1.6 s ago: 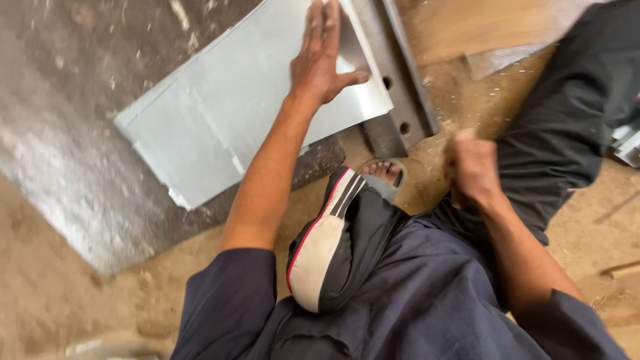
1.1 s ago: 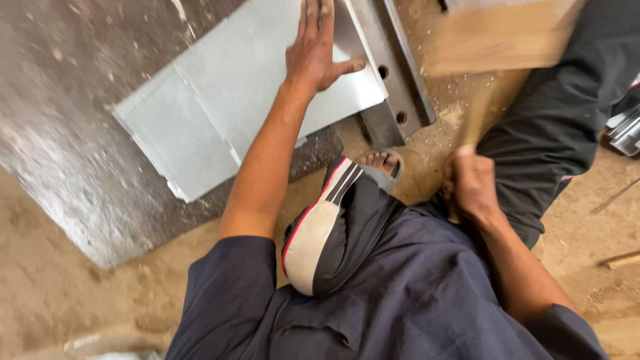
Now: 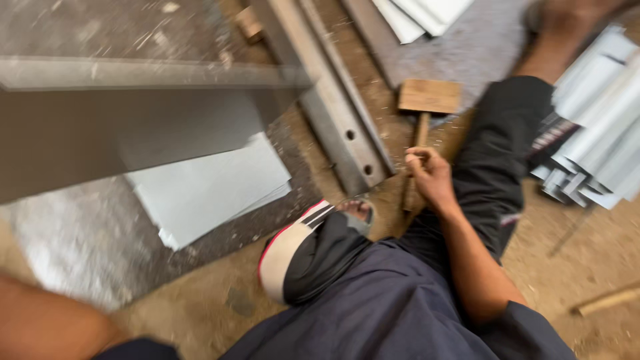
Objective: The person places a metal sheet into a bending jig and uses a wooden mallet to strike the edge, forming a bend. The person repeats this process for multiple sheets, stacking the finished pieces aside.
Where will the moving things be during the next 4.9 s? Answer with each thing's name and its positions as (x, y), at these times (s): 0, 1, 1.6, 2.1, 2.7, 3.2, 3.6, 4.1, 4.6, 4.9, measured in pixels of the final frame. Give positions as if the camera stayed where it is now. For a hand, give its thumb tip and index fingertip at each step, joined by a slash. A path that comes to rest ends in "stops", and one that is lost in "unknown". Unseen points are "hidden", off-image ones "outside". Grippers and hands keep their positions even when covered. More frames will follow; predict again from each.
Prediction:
wooden mallet: (427, 112) (427, 112) (429, 110) (386, 137) (392, 122) (379, 133) (440, 112) (392, 134) (356, 48) (365, 4)
notched galvanized metal sheet: (130, 125) (263, 121) (259, 133) (262, 141) (265, 142) (264, 138) (262, 136) (262, 134) (266, 140) (265, 139)
left hand: (72, 140)/(55, 135) (242, 130)/(221, 114) (335, 123)/(333, 97) (340, 115)/(334, 97) (343, 116)/(334, 99) unknown
right hand: (409, 156)/(408, 152) (355, 139)/(359, 138) (405, 153)/(421, 147) (410, 182)/(413, 205) (402, 199)/(410, 206) (418, 182)/(416, 204) (430, 173)/(423, 198) (411, 176)/(416, 196) (378, 97)/(382, 119) (371, 90)/(373, 116)

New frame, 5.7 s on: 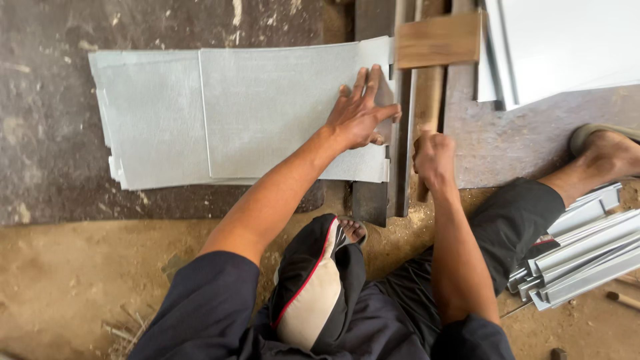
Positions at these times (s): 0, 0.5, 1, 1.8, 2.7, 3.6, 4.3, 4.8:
wooden mallet: (438, 56) (442, 57) (540, 105) (479, 165) (437, 104) (498, 149) (425, 155) (432, 138)
left hand: (379, 142)/(396, 114) (379, 142)/(399, 110) (380, 144)/(377, 72) (372, 139)/(374, 73) (372, 145)/(381, 80) (375, 142)/(383, 79) (378, 140)/(396, 111) (381, 145)/(399, 113)
right hand: (441, 126)/(431, 144) (441, 123)/(430, 142) (443, 161)/(430, 176) (429, 213)/(418, 233) (435, 164)/(421, 181) (443, 201)/(425, 216) (415, 204)/(407, 223) (424, 188)/(412, 209)

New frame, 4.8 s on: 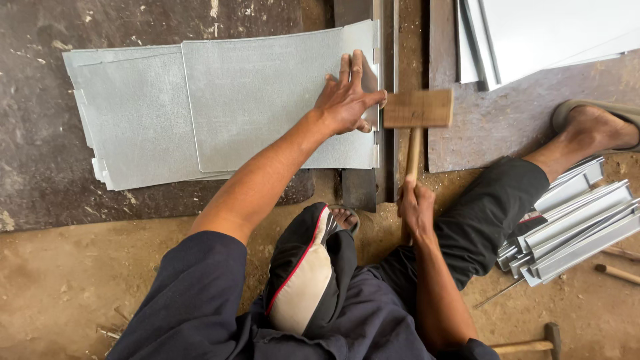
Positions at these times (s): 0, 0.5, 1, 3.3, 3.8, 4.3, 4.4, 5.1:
wooden mallet: (417, 122) (451, 7) (545, 36) (483, 178) (434, 153) (466, 148) (441, 149) (428, 61)
notched galvanized metal sheet: (283, 100) (284, 102) (284, 101) hidden (284, 90) (282, 93) (282, 89) (285, 87)
right hand: (412, 172)/(402, 194) (426, 105)/(413, 129) (441, 112)/(419, 131) (416, 228)/(406, 241) (409, 217)/(403, 238) (432, 214)/(416, 233) (419, 213)/(404, 232) (409, 144)/(410, 165)

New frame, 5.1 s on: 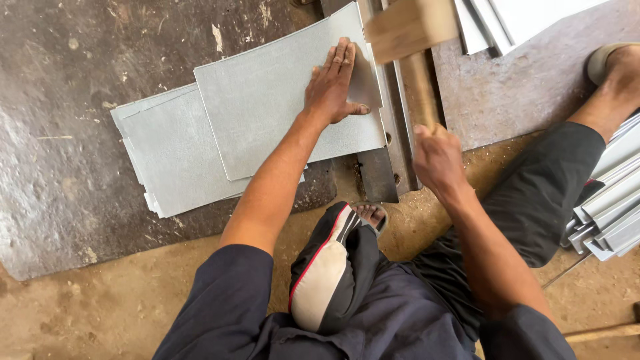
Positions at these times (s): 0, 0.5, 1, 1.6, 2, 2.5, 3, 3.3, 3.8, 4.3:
wooden mallet: (414, 42) (422, 98) (551, 41) (506, 81) (444, 89) (413, 68) (494, 86) (487, 119) stops
notched galvanized metal sheet: (292, 100) (289, 100) (289, 105) (287, 105) (289, 103) (289, 100) (289, 93) (284, 90) (204, 120) (282, 174)
left hand: (366, 117)/(352, 45) (365, 117)/(353, 46) (366, 117)/(358, 48) (364, 115)/(356, 46) (360, 120)/(358, 52) (361, 119)/(356, 49) (362, 111)/(349, 57) (312, 149)/(321, 121) (191, 120)/(189, 114) (312, 169)/(290, 115)
right hand: (417, 127)/(424, 148) (434, 168)/(432, 189) (459, 124)/(441, 139) (447, 151)/(431, 172) (434, 162)/(425, 187) (429, 140)/(423, 157) (456, 139)/(443, 154) (459, 168)/(476, 161) (426, 167)/(428, 168) (286, 133)/(326, 74)

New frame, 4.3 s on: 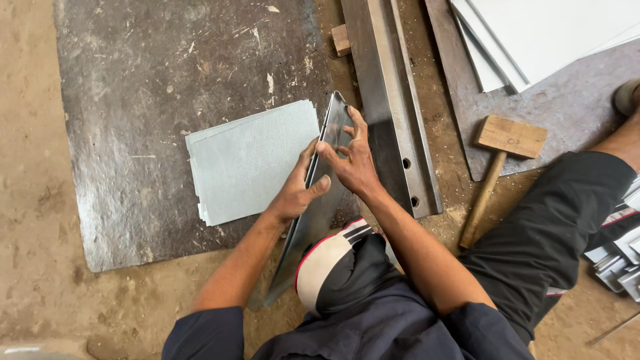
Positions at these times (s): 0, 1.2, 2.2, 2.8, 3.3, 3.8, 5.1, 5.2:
notched galvanized metal sheet: (312, 195) (301, 206) (308, 206) (268, 133) (459, 81) (471, 75) stops
left hand: (331, 179)/(318, 138) (294, 181)/(294, 144) (318, 221)/(311, 177) (226, 166)/(219, 151) (318, 26)/outside (283, 180)/(268, 162) (322, 207)/(328, 194) (317, 201)/(324, 191)
right hand: (313, 150)/(349, 107) (349, 179)/(345, 161) (330, 178)/(327, 162) (341, 187)/(363, 152) (547, 125)/(548, 148) unknown

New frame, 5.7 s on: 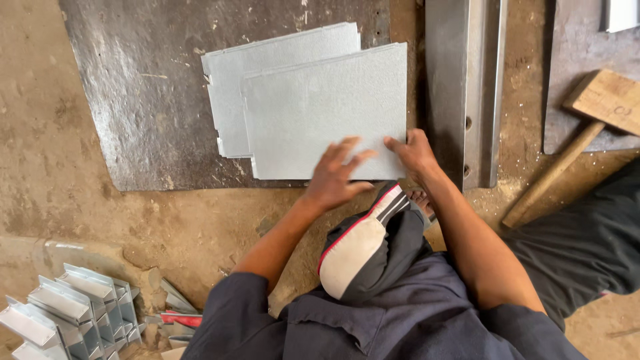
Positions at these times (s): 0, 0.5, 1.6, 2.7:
notched galvanized metal sheet: (328, 115) (278, 120) (336, 86) (373, 57)
left hand: (360, 182)/(363, 151) (218, 138)/(204, 127) (265, 119)/(252, 124) (404, 83)/(405, 44)
right hand: (385, 134)/(392, 136) (383, 139)/(387, 139) (444, 127)/(456, 130) (466, 103)/(468, 108)

